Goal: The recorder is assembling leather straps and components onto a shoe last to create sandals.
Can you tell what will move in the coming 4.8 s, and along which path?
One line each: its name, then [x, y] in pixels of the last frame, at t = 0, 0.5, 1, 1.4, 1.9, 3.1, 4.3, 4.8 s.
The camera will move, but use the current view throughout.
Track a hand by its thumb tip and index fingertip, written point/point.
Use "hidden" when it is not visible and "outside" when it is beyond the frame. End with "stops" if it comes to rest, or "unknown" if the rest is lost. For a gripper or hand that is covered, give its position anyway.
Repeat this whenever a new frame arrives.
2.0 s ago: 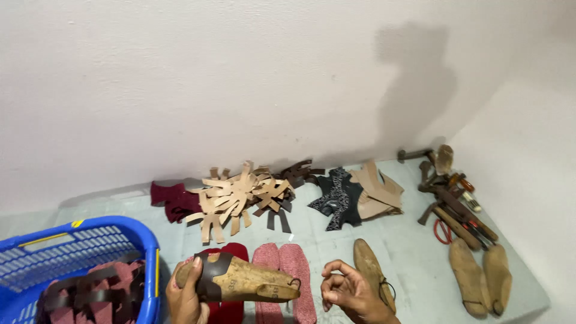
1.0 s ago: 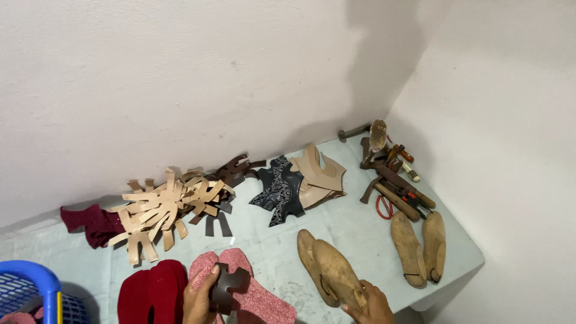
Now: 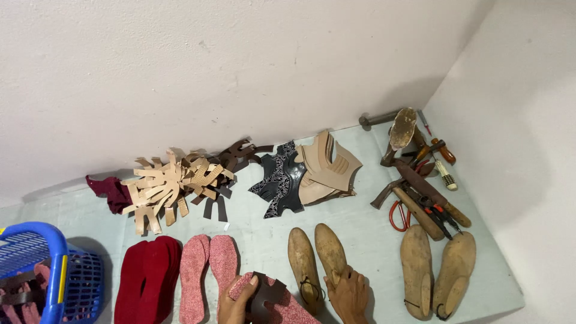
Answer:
pink sandal with dark brown strap: [273, 303] [289, 302] [275, 310] [277, 303] outside outside outside [11, 320]
left hand: [256, 279]/[258, 282] [280, 276]/[283, 277] [235, 274]/[259, 280] [228, 301]/[224, 292] outside outside outside outside
right hand: [326, 278]/[345, 270] [311, 302]/[311, 260] [295, 315]/[282, 285] [290, 307]/[286, 275] outside outside outside outside/[13, 319]

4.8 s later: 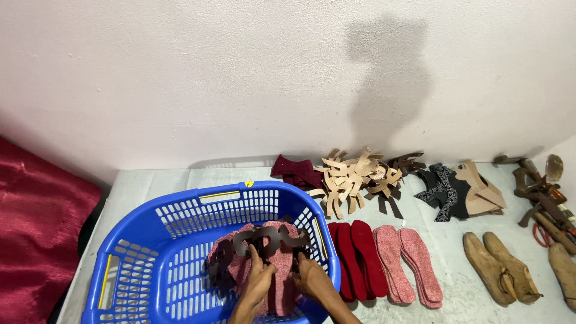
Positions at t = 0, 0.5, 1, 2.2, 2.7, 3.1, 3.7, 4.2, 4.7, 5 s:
pink sandal with dark brown strap: [282, 264] [293, 249] stops
pink patterned insole: [393, 264] [393, 264] [393, 264] [391, 263] [403, 260] [409, 282] [428, 292] [469, 270] [463, 266] [464, 264]
left hand: [275, 267]/[249, 246] [296, 299]/[293, 274] outside/[354, 315] [401, 279]/[397, 281] [401, 264]/[384, 254] [412, 291]/[405, 276] [429, 300]/[426, 293] [471, 270]/[468, 266] [466, 268]/[462, 263] [463, 257]/[462, 262]
right hand: [292, 274]/[300, 261] [337, 302]/[345, 275] outside/[403, 311] [407, 275]/[400, 270] [423, 275]/[421, 267] [486, 304]/[482, 295] [511, 315]/[509, 311] [543, 275]/[541, 267] [500, 277]/[503, 251] [501, 271]/[506, 247]

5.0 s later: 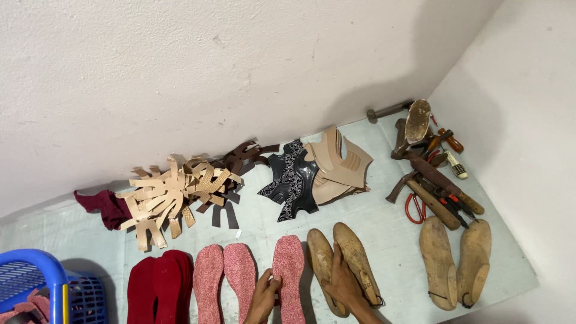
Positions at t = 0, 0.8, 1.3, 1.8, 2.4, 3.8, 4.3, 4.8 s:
wooden shoe last: [324, 268] [287, 281] [276, 286] [268, 292] [236, 287] [231, 292] [236, 300] [221, 315]
pink patterned insole: [289, 278] [267, 280] [250, 288] [237, 284] [222, 278] [247, 289] [254, 299] [232, 311]
left hand: [278, 274]/[282, 278] [267, 284]/[262, 261] [285, 316]/[249, 259] outside/[261, 271] [234, 296]/[202, 258] [189, 313]/[187, 263] [195, 321]/[192, 268] outside/[183, 287]
right hand: [319, 284]/[338, 246] [286, 304]/[301, 254] [285, 318]/[295, 262] [273, 321]/[284, 266] outside/[279, 304] [290, 298]/[286, 293] [282, 305]/[281, 296] [305, 289]/[307, 286]

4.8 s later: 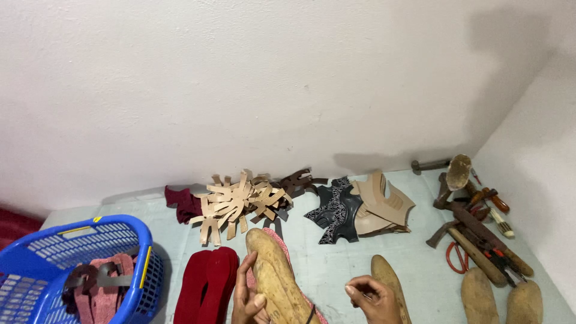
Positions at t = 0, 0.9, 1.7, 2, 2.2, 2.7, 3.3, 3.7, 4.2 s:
wooden shoe last: [279, 283] [209, 300] [197, 253] [219, 247] [232, 250] [233, 254] [233, 259] [221, 261] [222, 266]
pink patterned insole: [293, 273] [195, 284] [209, 245] [232, 235] [244, 237] [246, 241] [247, 246] [235, 249] [218, 231]
dark brown leather strap piece: [277, 216] [277, 216] [277, 216] [277, 216] [277, 216] [269, 217] [258, 199] [270, 206] [237, 248]
left hand: [262, 292]/[253, 254] [207, 318]/[207, 289] [193, 250]/[201, 240] [212, 246]/[210, 237] [226, 251]/[228, 245] [228, 255]/[228, 250] [228, 262]/[229, 256] [218, 258]/[218, 250] [217, 260]/[220, 254]
right hand: [347, 289]/[348, 288] [273, 301]/[275, 299] [236, 230]/[241, 229] [266, 214]/[271, 212] [269, 210]/[276, 205] [268, 204]/[269, 206] [261, 188]/[262, 190] [267, 207]/[271, 206] [251, 243]/[259, 240]

